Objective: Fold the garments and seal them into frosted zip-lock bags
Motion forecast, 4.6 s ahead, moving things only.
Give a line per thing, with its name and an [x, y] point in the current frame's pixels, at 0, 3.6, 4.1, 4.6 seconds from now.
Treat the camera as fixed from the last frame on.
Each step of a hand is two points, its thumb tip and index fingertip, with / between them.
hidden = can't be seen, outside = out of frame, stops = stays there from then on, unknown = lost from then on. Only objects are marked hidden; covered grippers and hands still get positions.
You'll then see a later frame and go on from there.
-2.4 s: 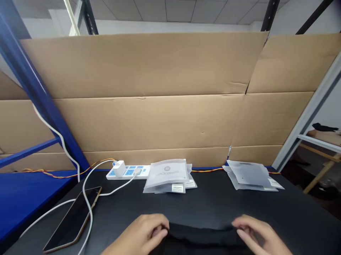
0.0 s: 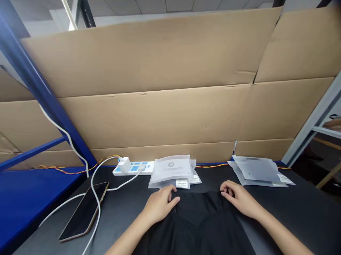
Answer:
black garment: [196, 225] hidden [226, 199] [221, 202]
frosted zip-lock bag with ROCKBROS logo: [171, 169] [171, 169] [174, 172] [196, 232]

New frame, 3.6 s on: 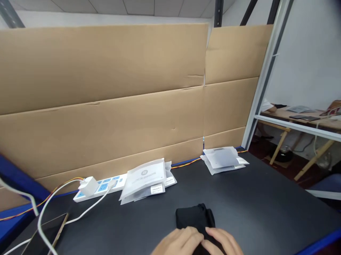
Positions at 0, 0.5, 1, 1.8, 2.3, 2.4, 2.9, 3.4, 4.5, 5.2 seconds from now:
black garment: hidden [200, 194] [194, 198] [183, 206] [180, 215] [177, 212] [174, 216] hidden hidden hidden
frosted zip-lock bag with ROCKBROS logo: [144, 177] [147, 182] [171, 237] [167, 243] [165, 249] [160, 245] [158, 248] [165, 243] [171, 242] [177, 230]

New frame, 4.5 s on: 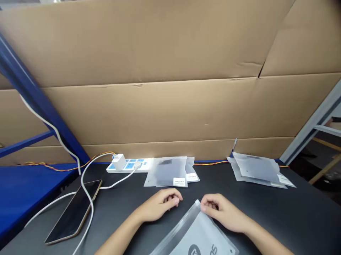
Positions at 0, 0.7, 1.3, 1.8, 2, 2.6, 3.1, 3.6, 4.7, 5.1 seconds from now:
frosted zip-lock bag with ROCKBROS logo: [196, 239] [205, 230] [198, 230] [186, 215] [197, 212] [254, 163] [259, 164] stops
left hand: [180, 202]/[182, 205] [186, 217]/[184, 219] [188, 209]/[187, 216] [178, 189]/[178, 196] [181, 192]/[184, 202] [184, 204]/[184, 214] [181, 212]/[189, 207] [182, 215]/[189, 212] [156, 184]/[158, 170] [157, 180]/[161, 180]
right hand: [200, 207]/[204, 214] [211, 189]/[215, 200] [208, 190]/[207, 195] [201, 227]/[189, 211] [209, 208]/[201, 198] [252, 172]/[251, 159] [214, 176]/[210, 177] [211, 179]/[208, 179] stops

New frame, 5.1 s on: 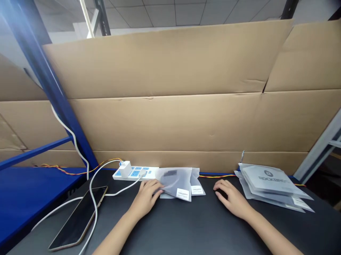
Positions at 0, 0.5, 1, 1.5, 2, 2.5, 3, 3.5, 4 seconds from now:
frosted zip-lock bag with white label: [174, 183] [217, 240] outside [202, 252] [188, 237] [192, 240] [191, 240] [190, 243] [192, 247]
navy blue garment: hidden hidden hidden hidden hidden hidden hidden [191, 247] [212, 220]
left hand: [162, 190]/[166, 190] outside/[202, 253] [194, 223]/[190, 238] [184, 211]/[178, 223] [176, 194]/[175, 204] [178, 198]/[179, 208] [178, 199]/[179, 209] [180, 201]/[181, 211] [185, 206]/[184, 217]
right hand: [218, 192]/[215, 192] [214, 199]/[218, 207] [195, 228]/[199, 236] [204, 229]/[213, 236] [207, 219]/[200, 216] [206, 224]/[202, 220] [206, 228]/[200, 220] [203, 252]/[199, 239] [216, 209]/[219, 207]

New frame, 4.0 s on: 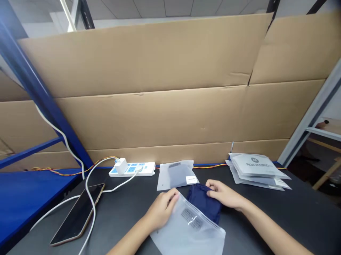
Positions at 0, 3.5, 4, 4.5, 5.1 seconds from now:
frosted zip-lock bag with white label: [188, 229] [173, 176] stops
navy blue garment: [204, 204] hidden [193, 234] [190, 227] [190, 226]

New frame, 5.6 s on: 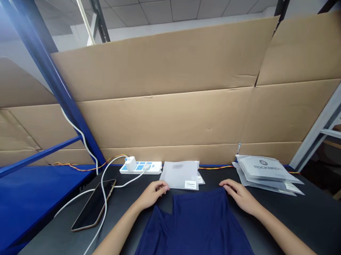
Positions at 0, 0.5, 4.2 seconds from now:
navy blue garment: [196, 224] [196, 223] [215, 227]
left hand: [169, 187]/[168, 192] [170, 189]/[170, 194] [192, 221]/[201, 211]
right hand: [224, 185]/[220, 187] [223, 186]/[219, 188] [225, 238]/[224, 238]

